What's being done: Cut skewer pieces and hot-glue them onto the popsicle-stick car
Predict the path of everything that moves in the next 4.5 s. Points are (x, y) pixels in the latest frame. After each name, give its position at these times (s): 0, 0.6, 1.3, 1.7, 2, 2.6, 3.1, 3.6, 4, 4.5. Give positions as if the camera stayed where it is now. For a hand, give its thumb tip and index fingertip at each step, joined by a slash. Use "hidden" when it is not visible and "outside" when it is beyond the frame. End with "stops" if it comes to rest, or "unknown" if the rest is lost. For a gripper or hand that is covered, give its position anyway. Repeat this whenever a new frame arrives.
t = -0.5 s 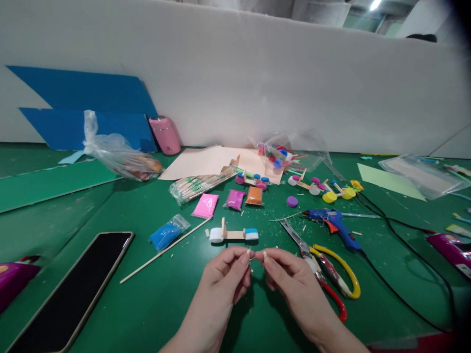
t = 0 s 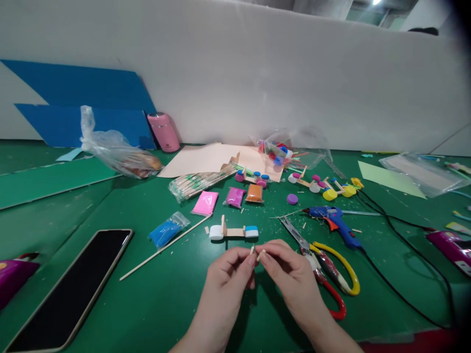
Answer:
red and yellow handled scissors: (319, 267) (313, 260) (330, 279) (306, 302) (304, 304) (306, 313) (303, 315) (329, 286) (331, 281) (317, 286)
long wooden skewer: (263, 255) (239, 308) (245, 306) (239, 309) (238, 308) (235, 309) (234, 309) (245, 275) (227, 269) (239, 243)
short skewer piece: (252, 250) (255, 251) (259, 254) (255, 259) (252, 263) (253, 269) (256, 271) (271, 276) (271, 267) (265, 260)
left hand: (257, 256)/(261, 261) (253, 250)/(254, 264) (256, 255)/(255, 267) (255, 259)/(253, 271) (254, 263)/(255, 268) (255, 270)/(255, 278) (256, 269)/(254, 280) (264, 275)/(266, 288) (260, 265)/(263, 273) (240, 252)/(249, 238)
right hand: (262, 256)/(254, 252) (309, 258)/(306, 242) (329, 292)/(326, 264) (311, 342)/(295, 273) (309, 342)/(295, 275) (299, 344)/(296, 309) (292, 343)/(294, 308) (308, 286)/(313, 283) (309, 284)/(314, 277) (300, 297)/(306, 288)

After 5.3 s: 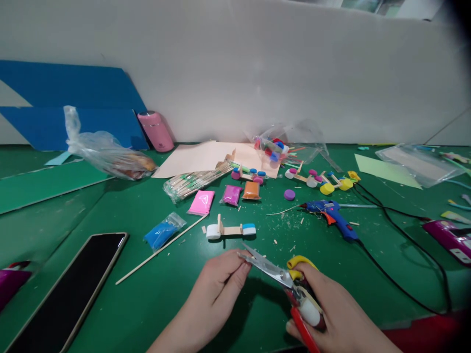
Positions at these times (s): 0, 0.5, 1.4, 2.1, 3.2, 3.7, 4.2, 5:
red and yellow handled scissors: (301, 298) (304, 310) (325, 257) stops
long wooden skewer: (241, 258) (220, 273) (168, 281) (170, 268) stops
medium skewer piece: (247, 255) (247, 255) (247, 255) (247, 255) (243, 247) (243, 243) (273, 247) (272, 239)
left hand: (250, 266)/(257, 285) (254, 271)/(259, 294) (225, 258)/(229, 260) (245, 273)/(248, 269) (239, 258)/(241, 264) (243, 254)/(246, 260) (261, 241)/(260, 249) (263, 247)/(261, 255)
right hand: (293, 322)/(293, 288) (290, 329)/(295, 304) (325, 265)/(330, 246) (263, 260)/(262, 264) (250, 250)/(253, 255) (249, 251)/(246, 254) (260, 236)/(258, 241) (276, 224)/(267, 221)

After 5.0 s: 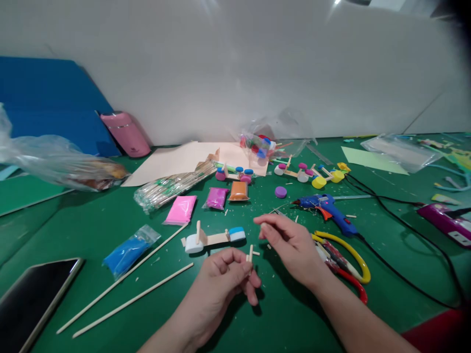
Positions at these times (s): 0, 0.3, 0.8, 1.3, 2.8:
blue hot glue gun: (327, 207) (327, 207) (327, 207) (327, 208) (346, 205)
medium skewer piece: (251, 255) (247, 256) (246, 258) (244, 264) (258, 242)
left hand: (252, 259)/(251, 268) (251, 259)/(250, 269) (251, 258)/(251, 268) (250, 258)/(249, 267) (269, 234)/(270, 242)
right hand: (265, 228)/(255, 225) (261, 244)/(255, 247) (259, 249)/(251, 246) (341, 223)/(340, 208) (358, 231)/(349, 233)

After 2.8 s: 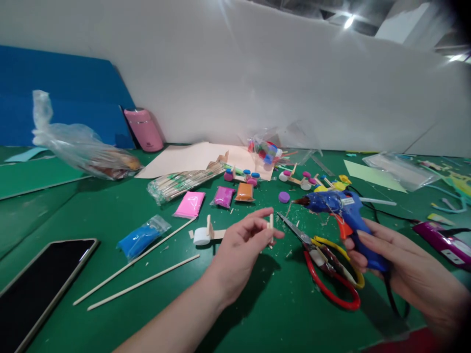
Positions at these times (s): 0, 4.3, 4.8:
medium skewer piece: (272, 228) (244, 257) (244, 257)
left hand: (276, 229)/(276, 236) (248, 256)/(244, 269) (247, 255)/(242, 267)

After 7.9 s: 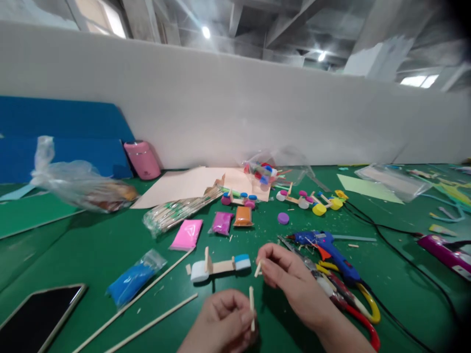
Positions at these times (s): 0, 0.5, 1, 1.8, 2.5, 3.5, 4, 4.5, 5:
short skewer piece: (258, 269) (261, 293) (257, 297) (253, 292) (254, 294) stops
left hand: (255, 308)/(248, 325) (254, 303)/(248, 317) (257, 305)/(249, 318) (253, 301)/(246, 314) (254, 301)/(246, 319) (255, 303)/(247, 318) (256, 306)/(247, 321) (256, 304)/(248, 319) (257, 305)/(250, 317)
right hand: (260, 261)/(260, 270) (261, 280)/(263, 292) (258, 285)/(261, 295) (252, 292)/(258, 301) (252, 295)/(259, 305) (254, 290)/(258, 303) (254, 292)/(260, 307) (253, 294)/(259, 306) (256, 281)/(261, 300)

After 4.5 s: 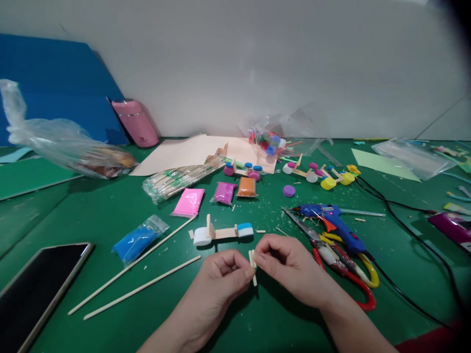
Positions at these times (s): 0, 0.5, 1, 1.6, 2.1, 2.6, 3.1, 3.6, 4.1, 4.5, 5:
medium skewer piece: (252, 269) (253, 268) (255, 265) (249, 258) (243, 254) (243, 254) (241, 255) (242, 258) (249, 268) (253, 270) (252, 272)
short skewer piece: (254, 259) (255, 258) (257, 255) (252, 250) (246, 246) (246, 246) (245, 246) (247, 249) (255, 260) (257, 267) (255, 271)
short skewer piece: (261, 231) (261, 231) (261, 231) (261, 231) (261, 231) (260, 229) (266, 229) (274, 228) (264, 239) (251, 258) (251, 268)
left hand: (257, 267)/(248, 279) (258, 268)/(251, 278) (258, 267)/(257, 277) (253, 260)/(249, 273) (247, 256)/(242, 268) (248, 256)/(243, 269) (245, 256)/(242, 268) (246, 259)/(244, 271) (255, 272)/(251, 284) (255, 283)/(251, 288) (248, 289)/(250, 289)
right hand: (254, 258)/(260, 269) (258, 247)/(262, 263) (256, 246)/(262, 260) (275, 225)/(268, 233) (283, 237)/(276, 236) (265, 229)/(263, 233) (267, 230)/(264, 233) (275, 223)/(275, 229) (264, 231)/(264, 237) (253, 249)/(252, 252) (252, 258)/(253, 264)

